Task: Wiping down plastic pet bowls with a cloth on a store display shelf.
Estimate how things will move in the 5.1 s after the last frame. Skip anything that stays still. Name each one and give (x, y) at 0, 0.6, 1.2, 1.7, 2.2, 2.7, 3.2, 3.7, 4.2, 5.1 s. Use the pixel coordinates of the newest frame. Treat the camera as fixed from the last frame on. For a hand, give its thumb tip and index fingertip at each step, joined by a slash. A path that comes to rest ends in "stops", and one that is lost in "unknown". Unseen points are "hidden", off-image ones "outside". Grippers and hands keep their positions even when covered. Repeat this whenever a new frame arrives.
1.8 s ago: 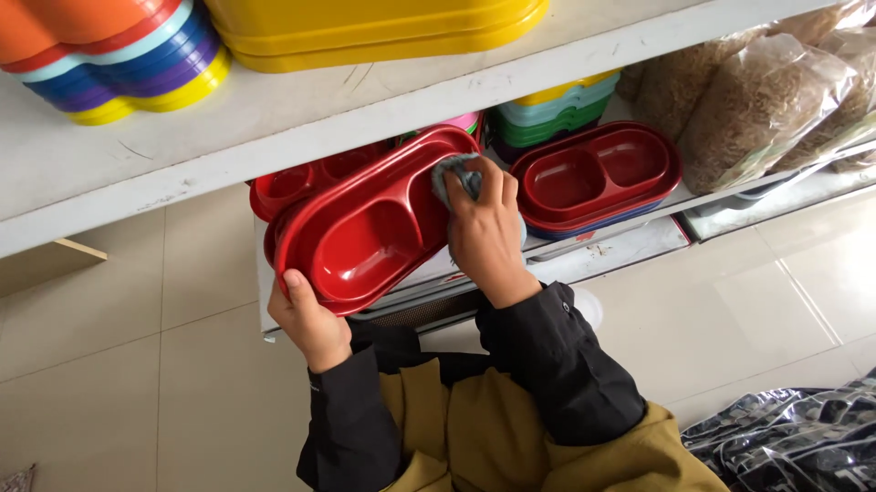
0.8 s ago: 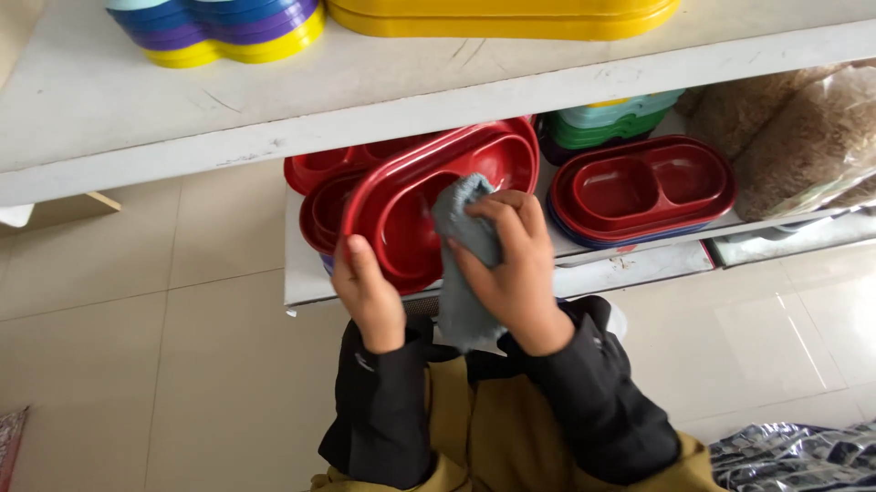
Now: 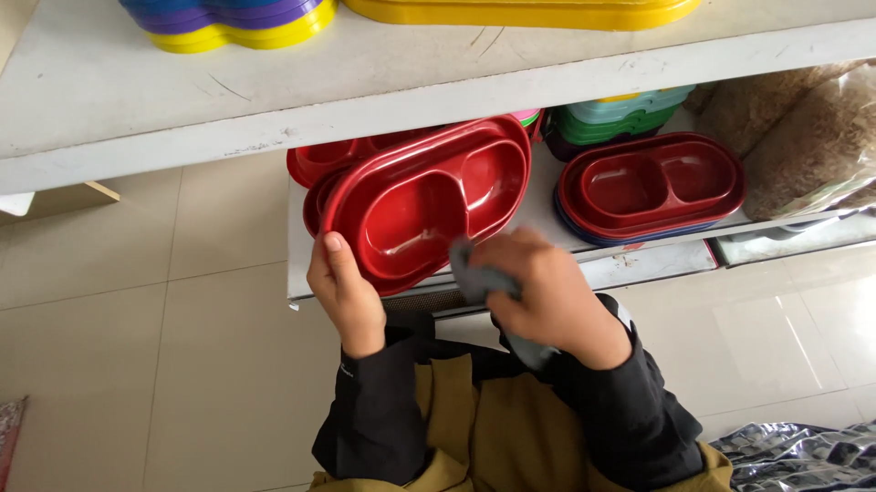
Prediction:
red double pet bowl: (427, 202) (444, 198) (427, 197) (455, 196) (438, 214) (473, 220) (474, 228) (482, 239) (475, 239) (468, 229)
gray cleaning cloth: (486, 284) (449, 223) (470, 332) (506, 192) (545, 250) (512, 228) (526, 239) (516, 246) (495, 253) (531, 214)
left hand: (334, 245)/(349, 231) (384, 249)/(391, 250) (326, 243)/(341, 222) (330, 234)/(360, 203) (331, 242)/(353, 235) (388, 248)/(400, 258) (412, 249)/(411, 255) (434, 251)/(431, 263) (426, 247)/(427, 264) (391, 250)/(400, 268)
right hand: (497, 296)/(471, 266) (452, 267)/(442, 215) (483, 339)/(434, 317) (504, 226)/(500, 171) (560, 252)/(531, 212) (478, 243)/(524, 212) (531, 232)/(516, 226) (533, 229)/(508, 197) (499, 224)/(478, 195) (534, 202)/(532, 197)

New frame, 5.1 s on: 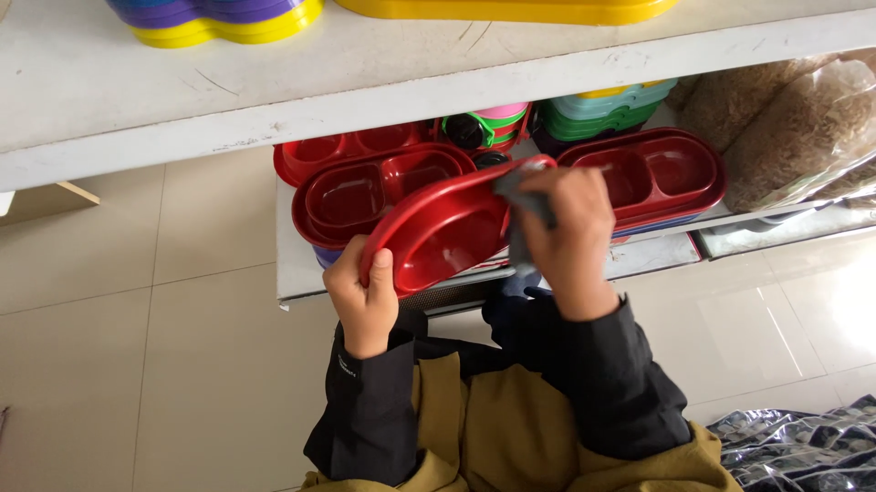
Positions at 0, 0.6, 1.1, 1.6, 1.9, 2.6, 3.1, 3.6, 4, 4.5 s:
red double pet bowl: (458, 223) (454, 222) (427, 208) (487, 190) (488, 243) (474, 249) (426, 210) (442, 196) (459, 218) (540, 194)
gray cleaning cloth: (521, 208) (528, 234) (525, 273) (553, 252) (547, 280) (533, 269) (526, 257) (504, 335) (563, 288) (619, 232)
left hand: (382, 245)/(391, 263) (383, 255)/(387, 258) (307, 270)/(321, 239) (295, 246)/(353, 217) (356, 235)/(375, 221) (394, 246)/(413, 239) (278, 285)/(325, 252) (287, 263)/(317, 226) (281, 232)/(321, 210) (379, 235)/(413, 198)
right hand: (524, 195)/(522, 190) (519, 178)/(525, 171) (523, 197)/(525, 195) (590, 172)/(574, 169) (526, 236)/(521, 204) (514, 224)/(523, 210) (546, 184)/(555, 189) (465, 284)/(462, 279) (603, 239)/(577, 179) (574, 272)/(625, 232)

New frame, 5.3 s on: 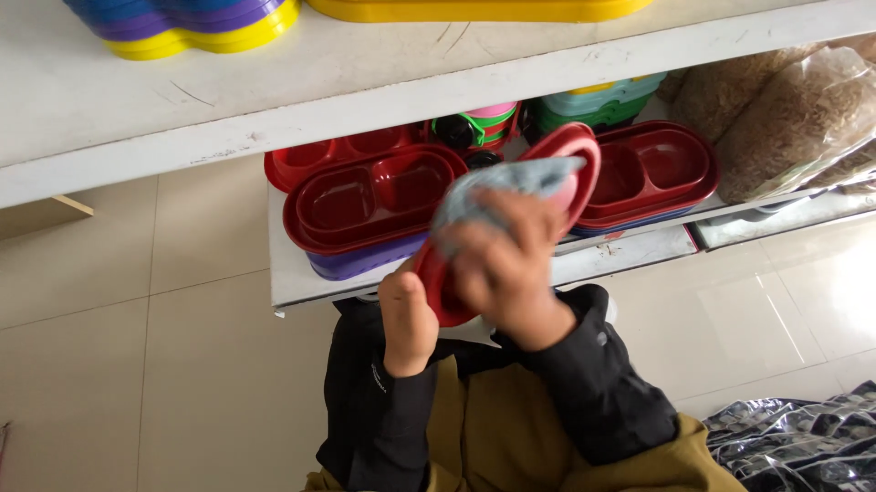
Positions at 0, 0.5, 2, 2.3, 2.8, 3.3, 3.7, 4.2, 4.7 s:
red double pet bowl: (504, 225) (497, 230) (465, 203) (412, 182) (384, 185) (486, 203) (496, 209) (489, 213) (447, 205)
gray cleaning cloth: (495, 191) (528, 194) (549, 245) (466, 275) (454, 279) (504, 227) (506, 242) (527, 229) (505, 257)
left hand: (404, 264)/(450, 280) (408, 265)/(438, 285) (338, 250)/(367, 207) (312, 250)/(321, 210) (321, 252)/(326, 215) (380, 253)/(423, 234) (390, 236)/(428, 224) (385, 251)/(429, 250) (340, 249)/(374, 219)
right hand: (459, 257)/(448, 232) (484, 247)/(463, 230) (586, 167)/(585, 154) (472, 229)/(485, 216) (403, 302)/(401, 297) (507, 190)/(524, 179) (489, 196)/(502, 187) (521, 180)/(543, 170) (518, 195)/(531, 198)

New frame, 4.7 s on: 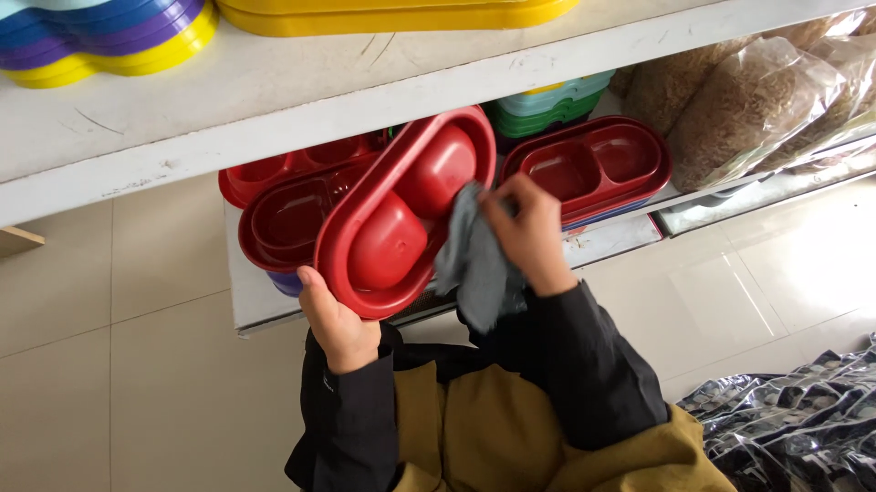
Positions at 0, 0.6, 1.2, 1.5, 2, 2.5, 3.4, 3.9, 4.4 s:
red double pet bowl: (407, 212) (439, 210) (419, 207) (498, 221) (622, 207) (619, 172) (602, 174) (567, 166) (567, 166)
gray cleaning cloth: (474, 260) (446, 257) (468, 250) (562, 280) (668, 293) (618, 262) (618, 277) (539, 272) (457, 267)
left hand: (300, 264)/(334, 231) (338, 258)/(375, 238) (297, 259)/(325, 219) (462, 305)/(450, 277) (577, 301)/(595, 280) (540, 230)/(566, 218) (536, 254)/(553, 222) (444, 238)/(439, 211) (259, 258)/(245, 261)
right hand: (482, 197)/(494, 199) (431, 232)/(447, 190) (484, 242)/(464, 249) (588, 219)/(585, 172) (644, 255)/(665, 231) (631, 218)/(647, 194) (624, 239)/(649, 184) (523, 216)/(525, 158) (426, 200)/(436, 185)

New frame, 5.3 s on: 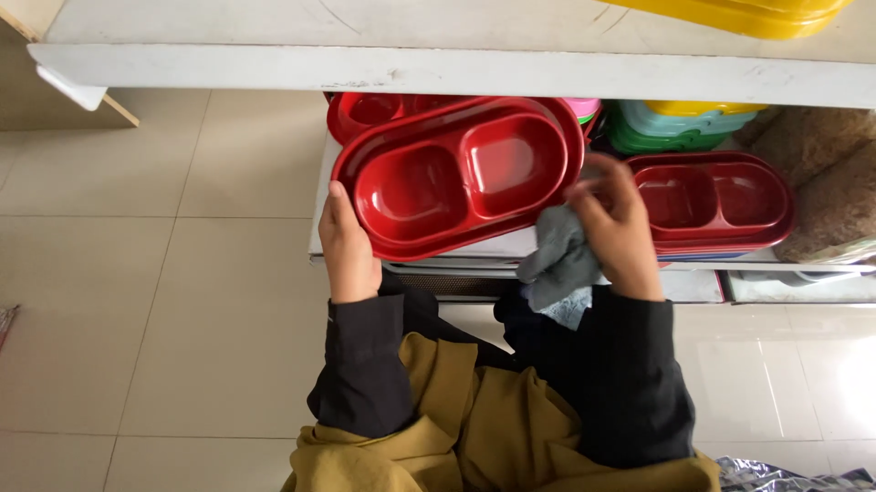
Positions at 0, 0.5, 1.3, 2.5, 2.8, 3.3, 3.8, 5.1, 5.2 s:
red double pet bowl: (458, 178) (489, 192) (451, 181) (499, 194) (511, 191) (522, 198) (493, 187) (517, 219) (519, 222)
gray cleaning cloth: (558, 262) (559, 226) (559, 283) (555, 234) (544, 256) (486, 250) (566, 295) (650, 227) (647, 228)
left hand: (335, 180)/(356, 172) (389, 209)/(403, 197) (328, 193)/(340, 168) (381, 209)/(401, 202) (420, 206)/(441, 195) (418, 211)/(443, 195) (375, 209)/(403, 212) (411, 212)/(434, 207) (421, 210)/(443, 207)
right hand: (578, 194)/(585, 155) (573, 188)/(581, 172) (586, 258)/(562, 229) (583, 223)/(575, 202) (554, 230)/(604, 202) (495, 273)/(466, 225) (612, 279)/(571, 252) (723, 207)/(726, 180) (722, 210)/(721, 186)

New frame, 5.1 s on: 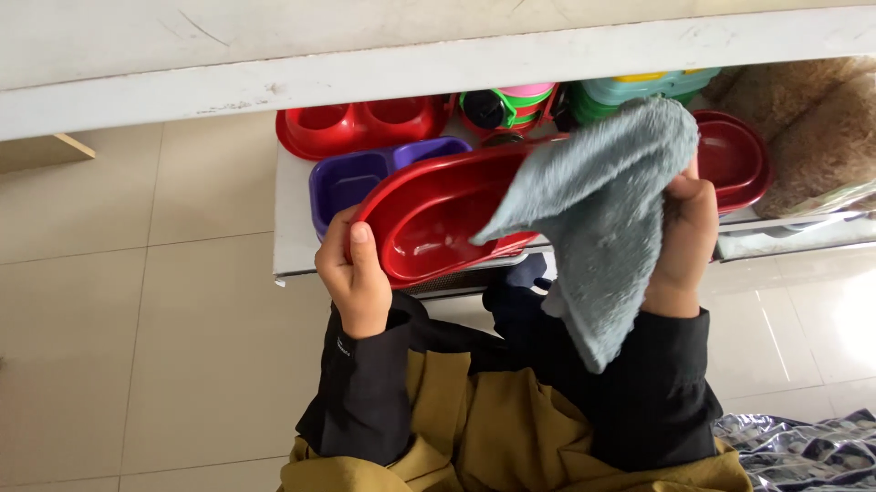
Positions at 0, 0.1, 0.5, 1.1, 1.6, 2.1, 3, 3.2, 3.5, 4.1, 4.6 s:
red double pet bowl: (472, 212) (474, 215) (489, 232) (497, 236) (482, 226) (463, 211) (496, 241) (494, 244) (493, 255) (485, 242) (450, 216)
gray cleaning cloth: (602, 205) (604, 204) (649, 199) (636, 188) (533, 223) (550, 224) (565, 220) (548, 219) (505, 231) (530, 219) (585, 209)
left hand: (354, 221)/(381, 212) (363, 218)/(390, 211) (395, 217)/(414, 229) (405, 216)/(425, 229) (384, 216)/(415, 222) (355, 221)/(384, 214) (424, 227)/(444, 227) (426, 228)/(448, 226) (436, 228)/(456, 221) (393, 232)/(418, 223) (315, 234)/(348, 219)
right hand: (670, 176)/(670, 148) (675, 177)/(671, 153) (730, 198)/(738, 183) (692, 215)/(722, 192) (501, 246)/(554, 158) (553, 236)/(570, 198) (570, 196)/(579, 190) (553, 201)/(558, 183) (504, 212)/(498, 205) (537, 205)/(546, 201) (587, 180)/(600, 167)

